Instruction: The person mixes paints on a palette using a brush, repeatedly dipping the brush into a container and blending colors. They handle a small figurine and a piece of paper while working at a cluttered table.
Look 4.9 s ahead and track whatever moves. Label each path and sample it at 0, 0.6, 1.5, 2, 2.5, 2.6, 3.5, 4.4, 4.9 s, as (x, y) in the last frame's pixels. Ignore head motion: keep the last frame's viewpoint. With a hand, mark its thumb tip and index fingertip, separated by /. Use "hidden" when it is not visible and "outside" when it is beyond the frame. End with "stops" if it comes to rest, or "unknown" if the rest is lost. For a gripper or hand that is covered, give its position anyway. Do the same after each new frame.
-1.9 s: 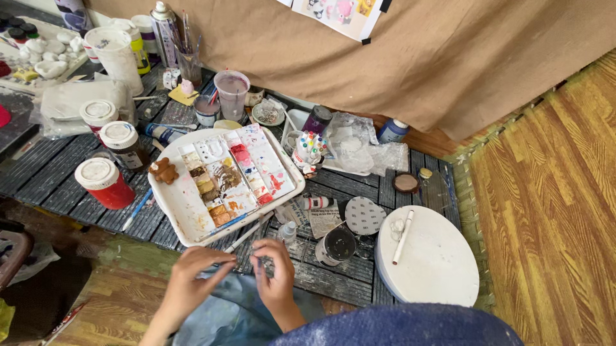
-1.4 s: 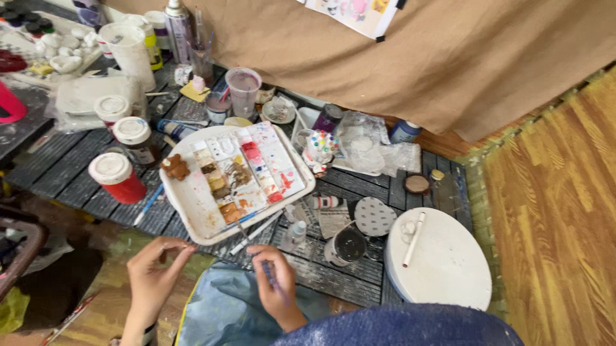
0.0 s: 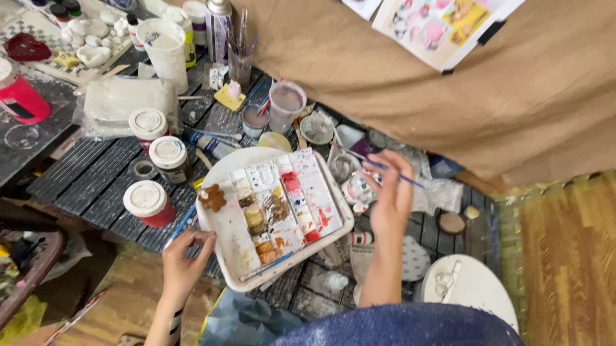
thin purple paintbrush: (393, 173) (263, 103) (257, 102) stops
slim silver metal tool: hidden hidden hidden hidden hidden hidden hidden (350, 295) (356, 306)
small clear spray bottle: (334, 283) (334, 283) (334, 283) (334, 283) (334, 283) (334, 283) (334, 283) (352, 261) (370, 260)
left hand: (212, 236)/(210, 234) (196, 246)/(196, 240) (255, 251)/(255, 242) (253, 251)/(251, 244) (253, 248)/(251, 240) (251, 248)/(250, 241) (304, 296)/(301, 271) (341, 274)/(334, 252) (356, 272)/(354, 250)
right hand: (390, 169)/(381, 157) (265, 104)/(265, 101) (302, 190)/(285, 186) (299, 190)/(285, 183) (298, 191)/(287, 183) (304, 190)/(297, 177) (373, 340)/(386, 338) (352, 306)/(359, 299) (358, 315)/(363, 295)

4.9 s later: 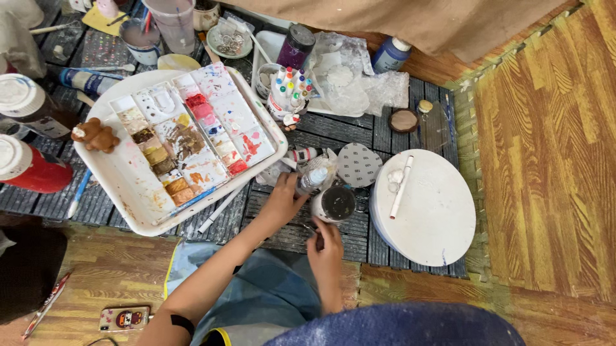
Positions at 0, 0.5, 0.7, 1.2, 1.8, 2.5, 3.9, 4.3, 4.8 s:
slim silver metal tool: (310, 228) (317, 233) (288, 192) (227, 106) (221, 106) (229, 103) (227, 103) (224, 105) (226, 108)
left hand: (305, 195)/(300, 174) (201, 210)/(197, 199) (194, 199)/(191, 186) (227, 178)/(212, 155) (225, 179)/(214, 156) stops
right hand: (314, 236)/(315, 216) (309, 237)/(310, 223) (277, 195)/(283, 185) (217, 102)/(212, 95) (213, 112)/(214, 107) (223, 105)/(226, 104) stops

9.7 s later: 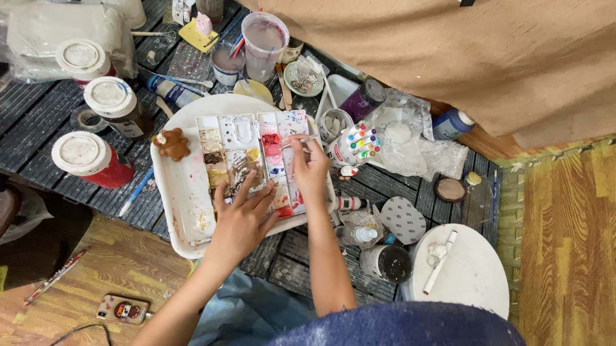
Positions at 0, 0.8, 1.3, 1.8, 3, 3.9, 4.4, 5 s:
slim silver metal tool: (298, 142) (299, 152) (306, 150) (308, 151) (294, 152) (299, 152) (294, 148) (306, 149)
right hand: (294, 144)/(289, 140) (290, 149)/(289, 148) (299, 149)/(299, 149) (300, 150)/(300, 151) (287, 152)/(287, 153) (293, 150)/(292, 152) (285, 147)/(285, 147) (301, 149)/(300, 148)

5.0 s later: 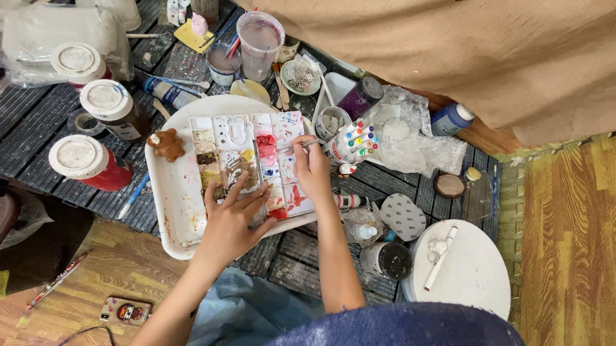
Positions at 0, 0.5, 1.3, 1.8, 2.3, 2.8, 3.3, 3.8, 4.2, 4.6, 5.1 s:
slim silver metal tool: (300, 145) (285, 146) (294, 143) (296, 141) (301, 143) (303, 141) (300, 142) (301, 143) (291, 143) (300, 141) (304, 139)
left hand: (273, 221)/(266, 196) (272, 222)/(266, 196) (272, 223)/(266, 196) (272, 227)/(264, 197) (273, 229)/(266, 198) (272, 229)/(266, 199) (278, 244)/(265, 199) stops
right hand: (295, 146)/(294, 145) (279, 150)/(282, 146) (288, 144)/(289, 141) (285, 140)/(285, 143) (294, 141)/(294, 144) (296, 139)/(293, 143) (293, 141)/(291, 142) (293, 142)/(292, 144) (280, 144)/(284, 139) (291, 139)/(293, 135) (294, 137)/(295, 134)

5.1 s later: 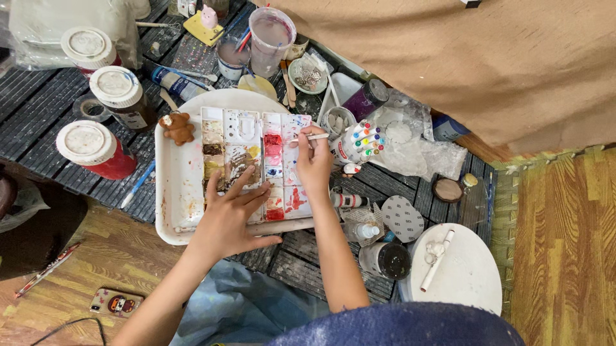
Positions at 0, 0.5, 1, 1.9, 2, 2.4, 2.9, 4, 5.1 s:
slim silver metal tool: (310, 138) (303, 139) (310, 140) (320, 256) (320, 255) (321, 224) (285, 156) (290, 157) (289, 158)
paint-stained compartment palette: (257, 165) (256, 165) (254, 165) (244, 186) stops
white plastic tray: (242, 172) (241, 171) (239, 172) (228, 192) (228, 192) (228, 192) (222, 191) (227, 188) (227, 189)
left hand: (278, 241)/(265, 193) (277, 243)/(265, 192) (277, 238)/(264, 191) (248, 252)/(264, 240) (265, 268)/(269, 249) (266, 247)/(261, 222) (268, 243)/(254, 214) (266, 244)/(254, 213) (267, 251)/(250, 219)
right hand: (300, 136)/(302, 132) (292, 137)/(296, 136) (297, 136)/(298, 129) (312, 257)/(312, 246) (315, 258)/(311, 250) (309, 219)/(312, 211) (281, 159)/(280, 153) (297, 161)/(292, 155) (298, 161)/(294, 155)

